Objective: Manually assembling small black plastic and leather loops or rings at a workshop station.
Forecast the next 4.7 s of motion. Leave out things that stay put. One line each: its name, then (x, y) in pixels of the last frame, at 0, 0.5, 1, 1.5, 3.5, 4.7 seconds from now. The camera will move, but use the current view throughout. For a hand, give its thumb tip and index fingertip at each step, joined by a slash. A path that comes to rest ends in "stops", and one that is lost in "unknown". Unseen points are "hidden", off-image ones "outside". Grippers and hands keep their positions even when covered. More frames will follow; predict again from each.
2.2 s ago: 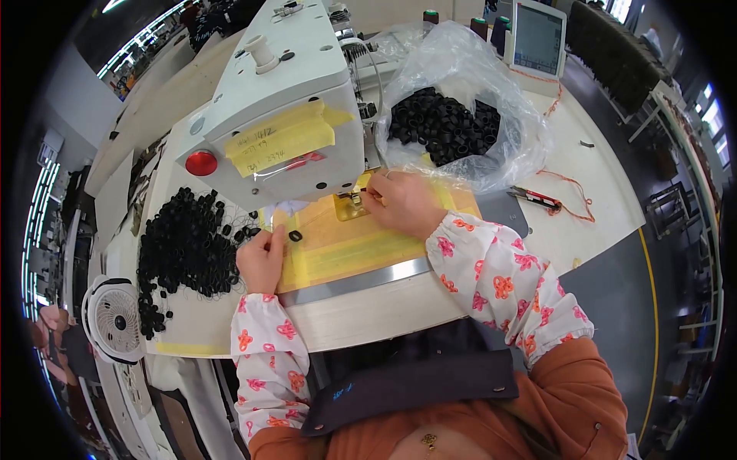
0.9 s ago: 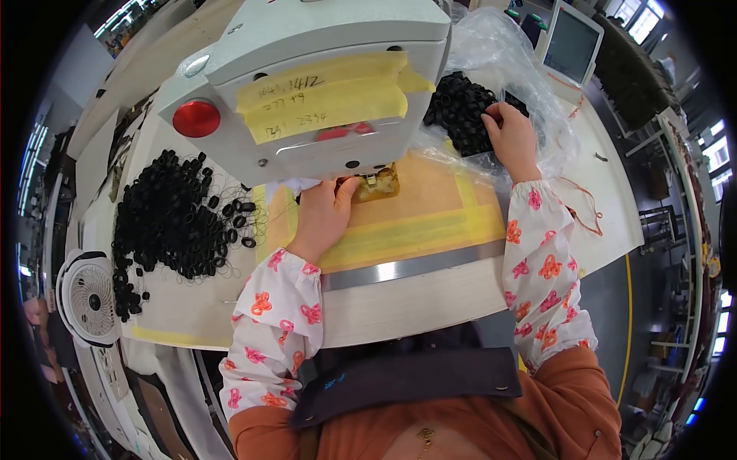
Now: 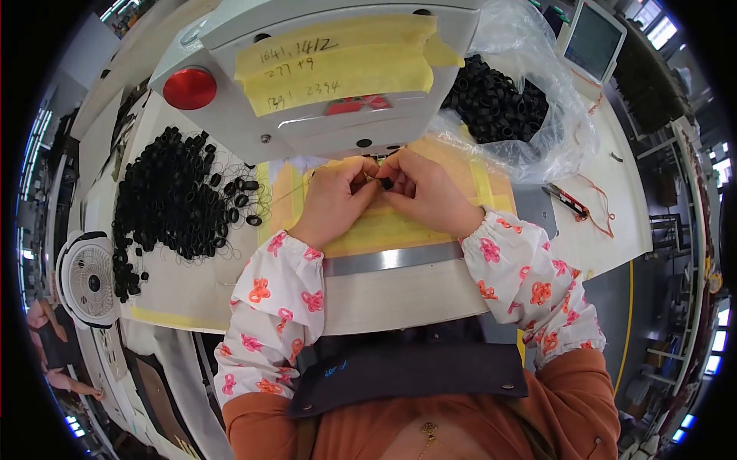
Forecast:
small black loop: (385, 183) (388, 177) (367, 184) (384, 171) (378, 155) hidden
left hand: (376, 184)/(374, 174) (385, 182)/(377, 179) (385, 191)/(374, 185) (381, 183)/(375, 177) (372, 164)/(361, 167) (382, 179)/(387, 171)
right hand: (388, 191)/(386, 176) (394, 186)/(385, 164) (387, 195)/(377, 176) (390, 182)/(392, 165) (394, 160)/(405, 157) (385, 234)/(381, 224)

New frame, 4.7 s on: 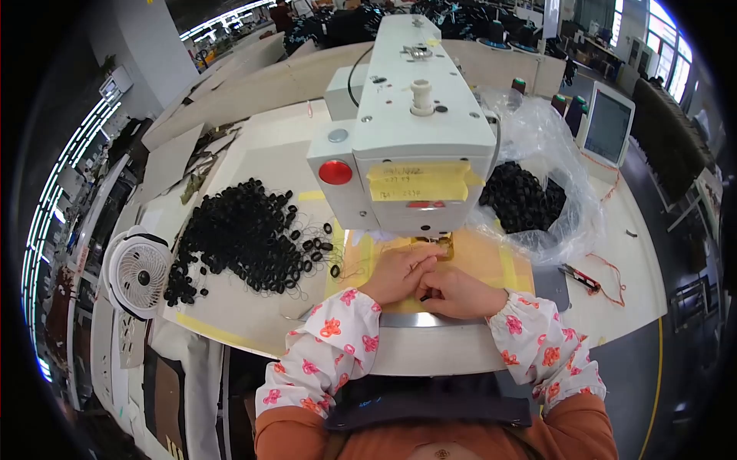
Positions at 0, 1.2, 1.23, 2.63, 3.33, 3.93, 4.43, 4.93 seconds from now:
small black loop: hidden (431, 242) (431, 242) (432, 244) (431, 241) (381, 255) (334, 268) (334, 268)
left hand: (431, 258)/(435, 252) (427, 248)/(421, 248) (427, 247)/(420, 247) (427, 246)/(419, 246) (423, 243)/(411, 247) (390, 253)/(386, 246) (420, 250)/(412, 243) (419, 248)/(415, 247)
right hand: (428, 300)/(425, 293) (443, 246)/(447, 246) (443, 245)/(448, 245) (445, 245)/(450, 241) (441, 245)/(448, 242) (499, 216)/(498, 210) (495, 219)/(493, 205) (443, 253)/(440, 241)

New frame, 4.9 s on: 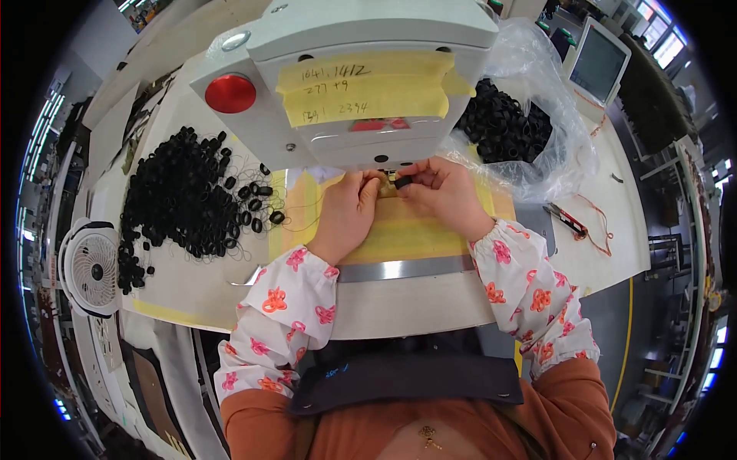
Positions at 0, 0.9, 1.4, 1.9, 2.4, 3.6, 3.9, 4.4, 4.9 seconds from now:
small black loop: (402, 182) (380, 198) (387, 187) (392, 178) (390, 178) (385, 177) (384, 173) (392, 180) (390, 175)
left hand: (377, 184)/(371, 183) (391, 202)/(386, 198) (388, 197)/(381, 195) (389, 187)/(380, 181) (385, 180)/(377, 177) (380, 180)/(370, 180) (381, 174)/(367, 176) (381, 186)/(370, 181) (378, 192)/(380, 182)
right hand: (406, 188)/(402, 173) (402, 208)/(401, 198) (399, 200)/(402, 188) (406, 186)/(408, 179) (406, 178)/(411, 176) (407, 176)/(411, 177) (399, 173)/(404, 170) (406, 181)/(413, 181) (397, 194)/(403, 185)

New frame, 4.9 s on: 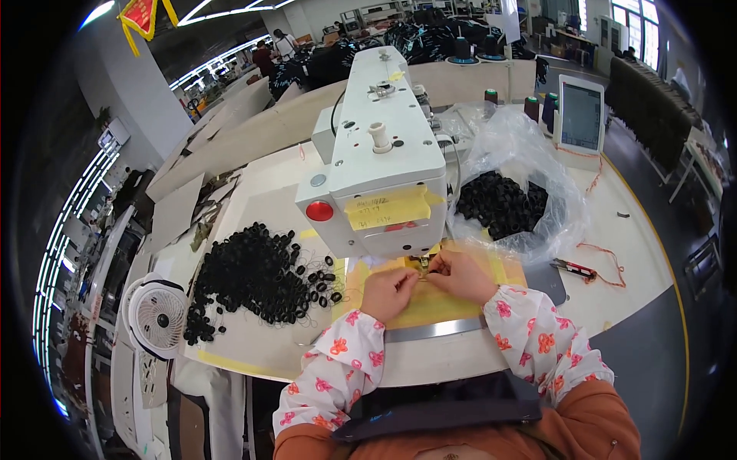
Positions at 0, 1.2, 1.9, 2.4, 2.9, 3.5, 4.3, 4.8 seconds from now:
small black loop: (424, 263) (422, 264) (424, 264) (422, 264) (426, 261) (352, 294) stops
small black loop: hidden hidden hidden hidden hidden hidden (465, 235) (432, 270)
left hand: (414, 276)/(415, 269) (420, 271)/(414, 271) (419, 267)/(409, 271) (416, 270)/(412, 270) (420, 266)/(413, 269) (355, 281)/(349, 289) (410, 271)/(402, 265) (416, 268)/(412, 266)
right hand: (429, 277)/(434, 270) (436, 266)/(438, 263) (436, 263)/(439, 260) (434, 264)/(440, 261) (436, 261)/(440, 259) (475, 224)/(475, 222) (469, 236)/(464, 231) (435, 275)/(431, 266)

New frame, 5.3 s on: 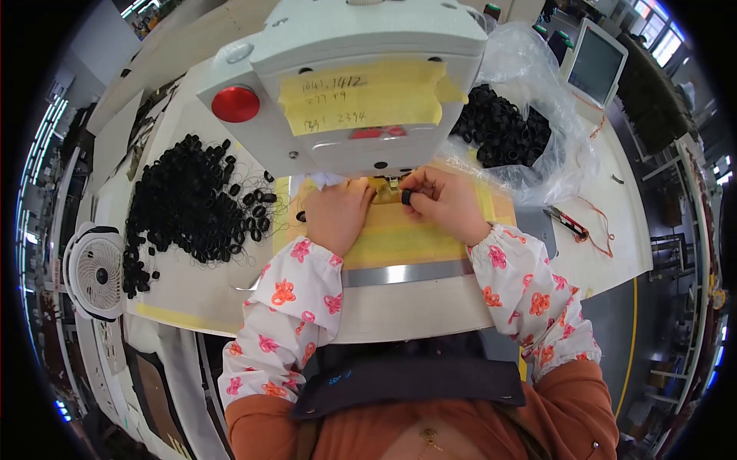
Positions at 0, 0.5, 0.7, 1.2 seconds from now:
small black loop: (407, 197) (402, 204) (400, 202) (400, 215)
left hand: (374, 190)/(360, 188) (384, 192)/(373, 191) (385, 188)/(378, 187) (396, 223)/(397, 202)
right hand: (410, 197)/(404, 191) (408, 204)/(401, 195) (406, 201)/(402, 195) (404, 211)/(409, 204)

